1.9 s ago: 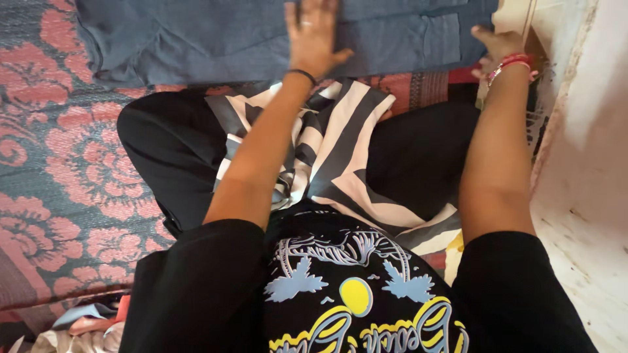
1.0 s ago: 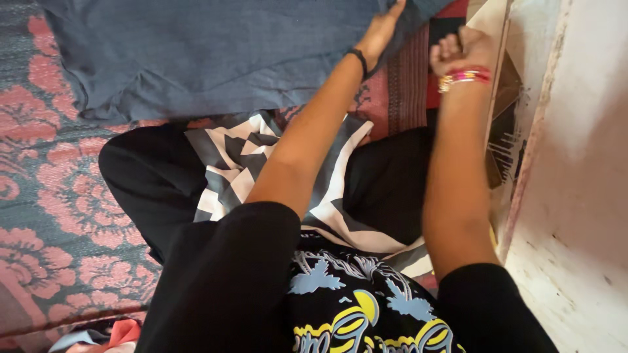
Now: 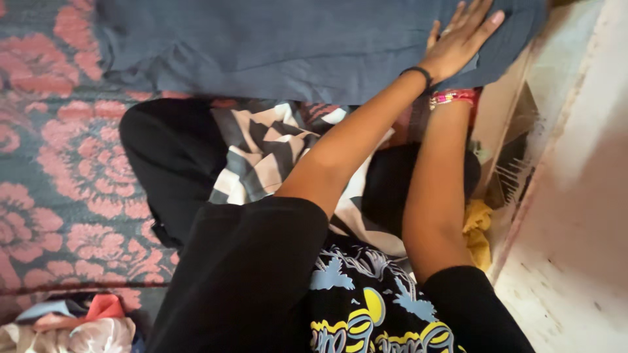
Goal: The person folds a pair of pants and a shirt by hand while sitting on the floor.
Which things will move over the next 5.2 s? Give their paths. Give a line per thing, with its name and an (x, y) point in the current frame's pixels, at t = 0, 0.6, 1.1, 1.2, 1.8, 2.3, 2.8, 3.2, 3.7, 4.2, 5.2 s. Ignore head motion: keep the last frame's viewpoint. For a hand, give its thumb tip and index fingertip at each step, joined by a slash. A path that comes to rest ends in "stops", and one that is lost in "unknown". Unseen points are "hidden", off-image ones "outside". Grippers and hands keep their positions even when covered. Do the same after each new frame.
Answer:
blue-grey shirt: (309, 47) (262, 45) (260, 50) (260, 48) (261, 45) (256, 40) (259, 45) (261, 46) (301, 53) (322, 56) (326, 52)
left hand: (491, 23)/outside (279, 43)/(305, 31) (276, 34)/(301, 22) (274, 32)/(298, 23) (333, 39)/(333, 7) (316, 6)/outside (342, 37)/outside (309, 44)/(286, 7) (305, 74)/(290, 38) (316, 95)/(321, 67) (325, 55)/(301, 32)
right hand: (460, 35)/(485, 32) (291, 49)/(312, 12) (296, 49)/(316, 13) (296, 49)/(316, 13) (337, 34)/(349, 3) (338, 32)/outside (340, 29)/outside (339, 29)/outside (391, 53)/(401, 50) (419, 48)/(423, 54) (416, 63)/(443, 35)

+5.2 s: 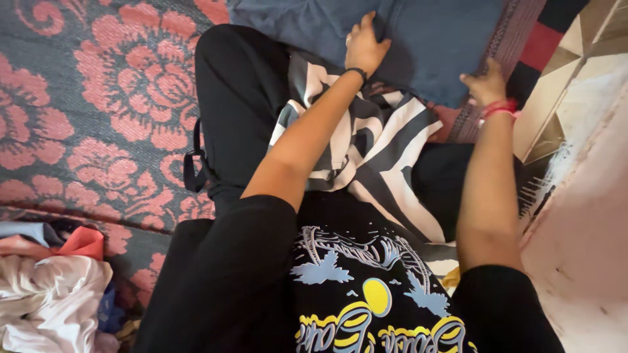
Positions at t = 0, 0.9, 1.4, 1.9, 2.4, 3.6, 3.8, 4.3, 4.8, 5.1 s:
blue-grey shirt: (383, 41) (368, 40) (369, 42) (374, 39) (375, 38) (377, 42) stops
left hand: (387, 42)/(371, 12) (399, 37)/(398, 3) (390, 45)/(410, 4) (404, 48)/(435, 7) (415, 50)/(448, 17) (424, 33)/(431, 7) (420, 36)/(417, 3) (416, 51)/outside (408, 48)/(421, 1) (418, 37)/(430, 7)
right hand: (461, 77)/(490, 58) (454, 69)/(486, 50) (455, 70)/(486, 52) (456, 65)/(485, 51) (472, 50)/(484, 50) (471, 52)/(486, 50) (470, 52)/(488, 49) (465, 55)/(487, 48) (467, 55)/(488, 51) (483, 45)/(485, 49)

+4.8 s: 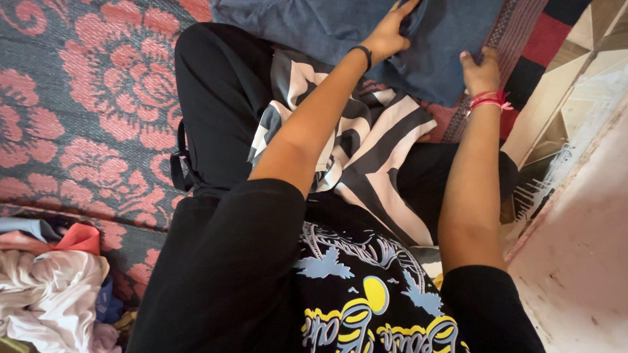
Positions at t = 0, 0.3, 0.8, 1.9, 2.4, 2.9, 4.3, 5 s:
blue-grey shirt: (373, 37) (377, 38) (368, 36) (357, 27) (355, 24) (355, 28) (368, 34) (372, 28)
left hand: (405, 44)/outside (416, 33)/(429, 3) (360, 35)/outside (404, 29)/outside unknown
right hand: (464, 53)/(485, 49) (480, 44)/(482, 47) (458, 57)/(468, 53) (433, 84)/(460, 56) (432, 87)/(461, 58) (429, 86)/(456, 58) (451, 36)/(477, 11) (478, 40)/(479, 29)

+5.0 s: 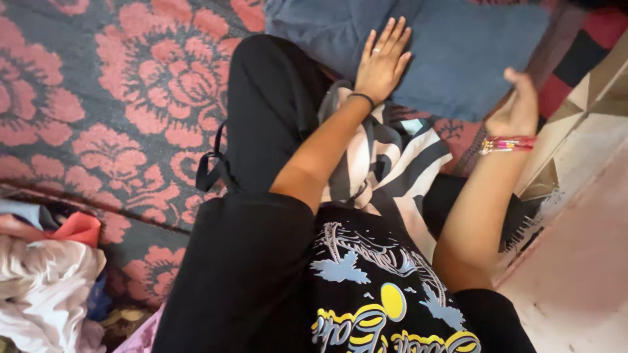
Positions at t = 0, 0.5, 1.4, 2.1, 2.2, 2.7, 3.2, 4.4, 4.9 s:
blue-grey shirt: (412, 51) (362, 24) (441, 55) (435, 57) (433, 56) (452, 50) (437, 67) (438, 60) (444, 53)
left hand: (409, 54)/(406, 28) (342, 67)/(364, 59) (410, 62)/(406, 67) (389, 35)/(376, 37) (385, 34)/(373, 34) (415, 38)/(416, 26) (418, 28)/(436, 24) unknown
right hand: (511, 73)/(511, 64) outside (472, 91)/(464, 84) (475, 87)/(465, 86) (470, 87)/(466, 84) (458, 85)/(476, 50) (427, 132)/(420, 96) (409, 110)/(428, 76) (414, 111)/(434, 70)

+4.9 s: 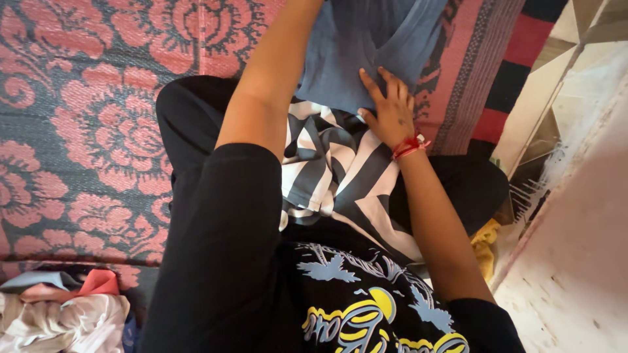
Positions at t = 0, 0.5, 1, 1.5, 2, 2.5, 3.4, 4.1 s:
blue-grey shirt: (368, 51) (366, 57) (370, 66) (372, 75) (361, 74) (362, 70) (365, 103) (427, 124)
right hand: (359, 115)/(363, 71) (414, 73)/(424, 65) (418, 67)/(420, 73) (406, 83)/(409, 89) (374, 70)/(390, 45) (374, 75)/(393, 49) (441, 133)/(413, 122) (448, 150)/(448, 129)

